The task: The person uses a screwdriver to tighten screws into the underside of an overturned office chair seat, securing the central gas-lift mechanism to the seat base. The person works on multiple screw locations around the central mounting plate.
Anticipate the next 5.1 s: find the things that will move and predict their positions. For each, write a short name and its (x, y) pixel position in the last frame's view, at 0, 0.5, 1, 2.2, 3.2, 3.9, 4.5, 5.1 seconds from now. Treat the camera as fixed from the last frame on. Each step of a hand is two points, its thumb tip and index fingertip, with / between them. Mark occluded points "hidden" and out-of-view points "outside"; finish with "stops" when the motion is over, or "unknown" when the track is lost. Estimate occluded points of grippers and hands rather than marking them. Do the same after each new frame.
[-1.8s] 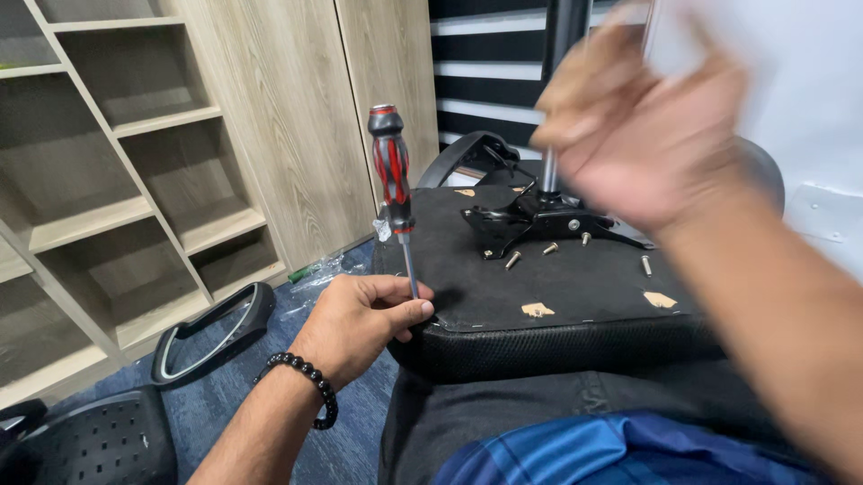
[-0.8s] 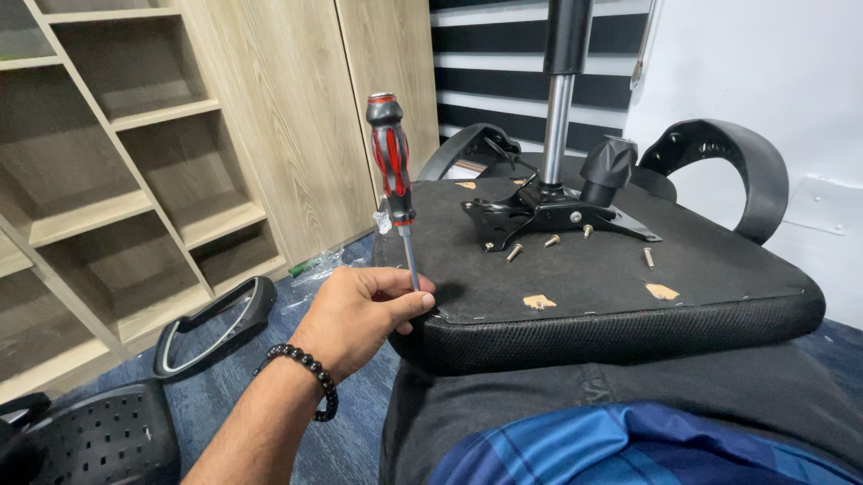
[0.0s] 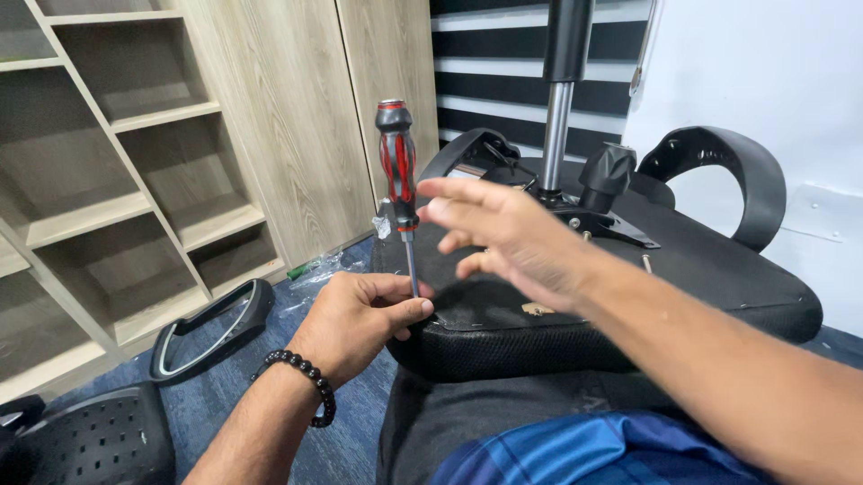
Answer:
red and black screwdriver: (403, 199) (393, 205) (409, 203) (394, 208) (430, 206) (426, 207) stops
left hand: (428, 307)/(430, 297) (426, 311)/(433, 305) (427, 318)/(405, 323) (420, 305)/(425, 308) (425, 315)/(428, 298) (423, 315)/(427, 302) (444, 242)/(456, 250) (448, 229)/(451, 274)
right hand: (439, 211)/(419, 198) (406, 263)/(390, 259) (408, 261)/(407, 262) (408, 270)/(395, 268) (422, 262)/(405, 260) (434, 199)/(405, 192) (415, 205)/(415, 201) (425, 209)/(398, 181)

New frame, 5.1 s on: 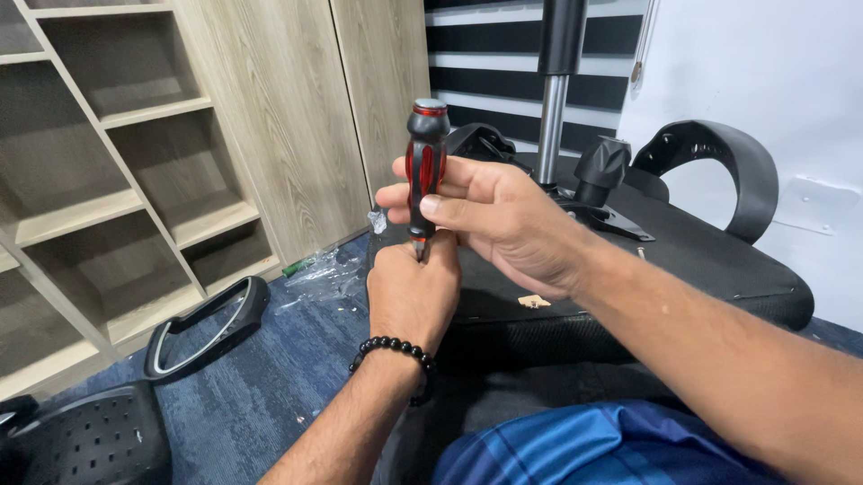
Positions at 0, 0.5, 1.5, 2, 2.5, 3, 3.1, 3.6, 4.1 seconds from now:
red and black screwdriver: (422, 206) (411, 205) (633, 111) (611, 146) (622, 146) (653, 155) (644, 158) (615, 163) (576, 182)
left hand: (446, 223)/(448, 268) (443, 220)/(442, 263) (535, 312)/(497, 277) (602, 303)/(578, 258) (640, 297)/(602, 256) (570, 283)/(544, 276) (562, 288)/(544, 290) (540, 321)/(550, 304) (556, 324)/(578, 310)
right hand: (423, 202)/(395, 174) (404, 207)/(395, 191) (627, 80)/(617, 81) (591, 112)/(588, 124) (601, 118)/(601, 126) (634, 121)/(635, 137) (623, 126)/(626, 139) (623, 119)/(597, 116) (571, 146)/(548, 145)

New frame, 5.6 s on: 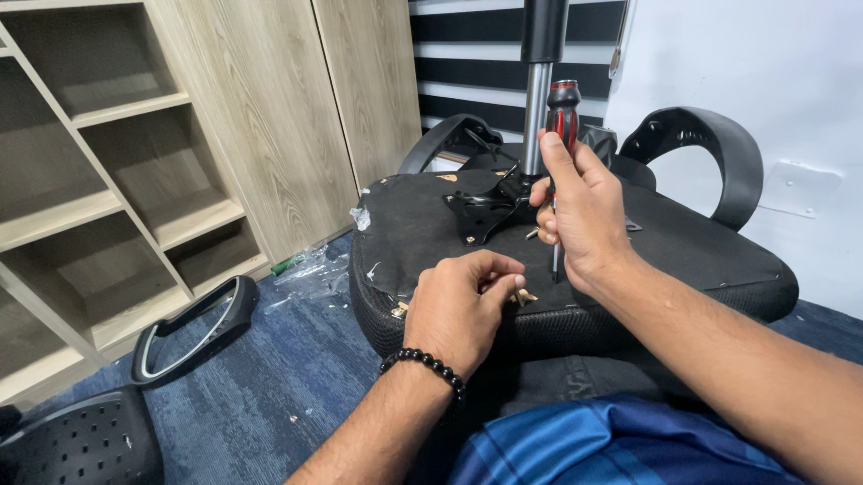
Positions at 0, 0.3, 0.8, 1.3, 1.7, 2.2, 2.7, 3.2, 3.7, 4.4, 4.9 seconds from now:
red and black screwdriver: (560, 175) (559, 176) (560, 163) (552, 149) (555, 163) (560, 161) (557, 165) (541, 163) (518, 165) (526, 162) (552, 164)
left hand: (516, 278)/(515, 272) (520, 274)/(517, 269) (532, 292)/(532, 275) (534, 287)/(528, 277) (531, 291)/(523, 279) (534, 290)/(520, 281) (534, 289)/(523, 282) (536, 273)/(529, 276) (536, 278)/(523, 282) (531, 282)/(523, 278) (529, 286)/(519, 277)
right hand: (549, 138)/(532, 155) (548, 138)/(530, 157) (564, 118)/(536, 118) (574, 93)/(521, 84) (583, 107)/(518, 106) (583, 106)/(524, 112) (584, 106)/(522, 113) (555, 129)/(518, 143) (540, 135)/(492, 150) (524, 179)/(509, 174) (541, 217)/(515, 217)

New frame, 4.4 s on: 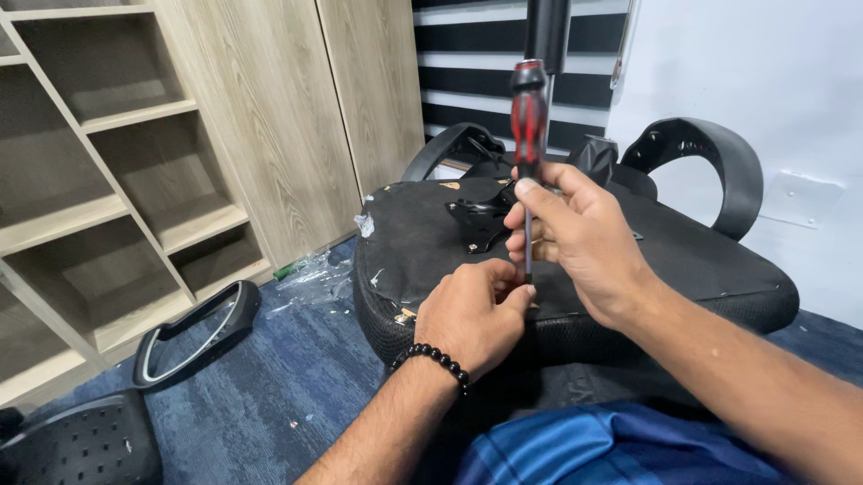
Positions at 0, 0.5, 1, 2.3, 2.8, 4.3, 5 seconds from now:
red and black screwdriver: (527, 172) (553, 175) (535, 175) (547, 173) (548, 174) (578, 179) (569, 180)
right hand: (525, 189)/(511, 184) (542, 227)/(517, 226) (528, 238)/(514, 234) (543, 227)/(523, 223) (538, 234)/(520, 220) (550, 239)/(524, 229) (545, 243)/(523, 234)

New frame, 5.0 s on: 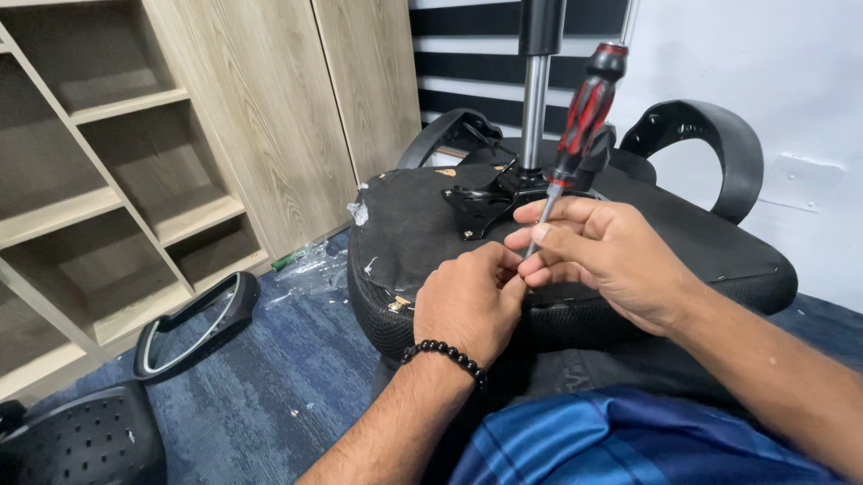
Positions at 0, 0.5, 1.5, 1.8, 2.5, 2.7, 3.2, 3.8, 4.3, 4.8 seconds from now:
red and black screwdriver: (565, 163) (545, 172) (567, 169) (565, 167) (562, 169) (558, 165) (557, 166) (539, 171) (528, 167) (543, 172)
left hand: (524, 276)/(515, 273) (529, 283)/(519, 284) (533, 275)/(512, 262) (522, 277)/(516, 276) (525, 281)/(516, 277) (527, 281)/(518, 274) (527, 281)/(512, 281) (536, 290)/(511, 268) (527, 287)/(519, 282) (526, 284)/(513, 275)
right hand: (541, 228)/(519, 219) (529, 235)/(524, 236) (534, 222)/(541, 225) (545, 218)/(519, 215) (539, 222)/(519, 222) (544, 221)/(520, 219) (539, 219)/(531, 219) (532, 228)/(530, 229) (534, 225)/(512, 221) (530, 226)/(525, 220)

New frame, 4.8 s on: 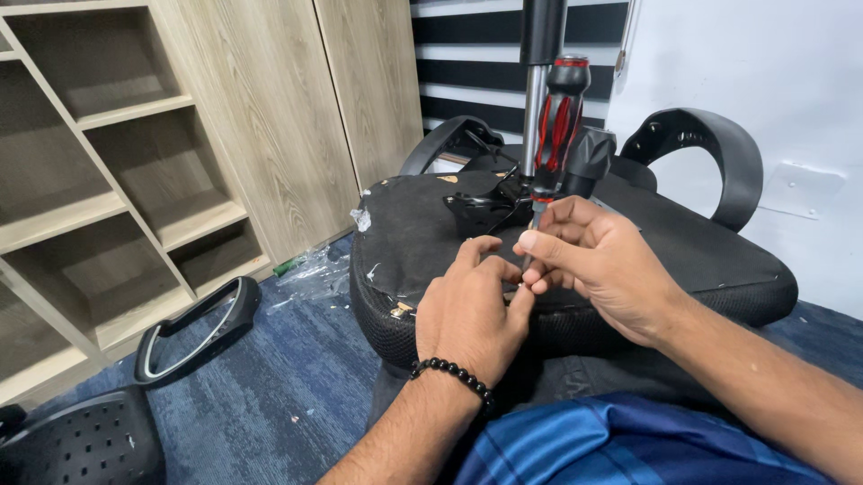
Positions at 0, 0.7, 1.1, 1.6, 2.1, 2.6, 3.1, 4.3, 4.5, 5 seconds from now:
right hand: (534, 233)/(528, 227) (541, 236)/(516, 231) (537, 236)/(526, 236) (533, 239)/(523, 238) (534, 238)/(511, 234) (536, 231)/(516, 232) (541, 237)/(516, 238) (532, 235)/(530, 239) (543, 231)/(521, 225) (530, 230)/(532, 231)

